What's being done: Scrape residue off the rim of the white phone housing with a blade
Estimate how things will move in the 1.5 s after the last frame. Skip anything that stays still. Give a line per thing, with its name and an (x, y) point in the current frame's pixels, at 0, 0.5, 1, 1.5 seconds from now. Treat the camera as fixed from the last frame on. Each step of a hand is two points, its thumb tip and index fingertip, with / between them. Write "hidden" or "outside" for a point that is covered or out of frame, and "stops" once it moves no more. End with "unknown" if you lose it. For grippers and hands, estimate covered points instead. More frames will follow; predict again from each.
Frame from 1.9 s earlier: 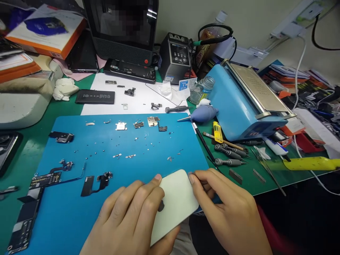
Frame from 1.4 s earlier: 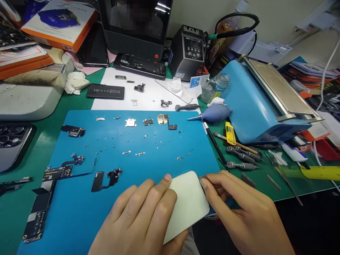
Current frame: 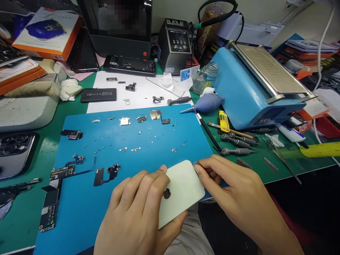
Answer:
double-edge razor blade: (195, 164) (198, 170) (194, 165) (194, 165)
right hand: (198, 163)/(197, 175) (201, 169)/(201, 182) (198, 165)/(197, 175) (197, 165)/(196, 175)

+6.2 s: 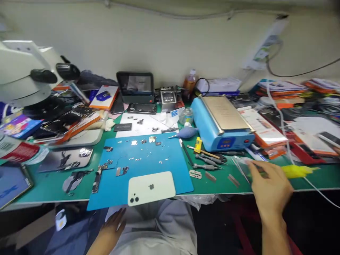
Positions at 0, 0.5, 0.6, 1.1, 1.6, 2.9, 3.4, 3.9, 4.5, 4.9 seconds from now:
small white wipe: (245, 162) (166, 190) (166, 190) (169, 174) hidden (228, 189) (233, 177) (235, 176) (233, 167) (233, 167)
left hand: (131, 218)/(128, 209) (140, 199)/(142, 186) (143, 197)/(144, 182) (143, 197)/(143, 182) (143, 196)/(143, 182) (142, 200)/(144, 183) (141, 202)/(140, 183) (144, 201)/(143, 181) (143, 201)/(143, 181) (139, 200)/(137, 175)
right hand: (245, 160)/(246, 159) (172, 197)/(166, 188) (170, 197)/(166, 185) (174, 189)/(167, 174) (171, 192)/(164, 174) (230, 193)/(228, 184) (237, 176)/(238, 172) (233, 174)/(236, 173) (216, 181)/(213, 177) (197, 175)/(196, 171)

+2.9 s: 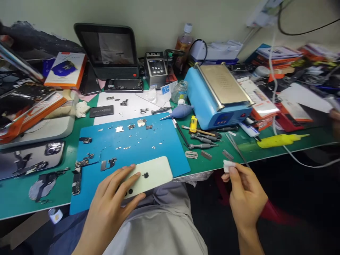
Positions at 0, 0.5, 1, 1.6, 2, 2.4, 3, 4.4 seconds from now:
white phone housing: (146, 176) (146, 177) (148, 175) (147, 175) (147, 175) (148, 174) (129, 192) (147, 183)
small white wipe: (229, 166) (232, 152) (233, 151) (231, 142) stops
left hand: (139, 189)/(139, 172) (138, 191)/(135, 173) (141, 190)/(138, 170) (140, 190)/(137, 170) (136, 190)/(129, 165) (134, 189)/(130, 165) (91, 200)/(110, 149) (101, 162)/(138, 154)
right hand: (232, 169)/(229, 161) (237, 152)/(237, 148) (233, 150)/(235, 148) (218, 160)/(213, 156) (197, 156)/(195, 151) (197, 156)/(200, 158) (195, 157)/(197, 156) (192, 154)/(197, 151)

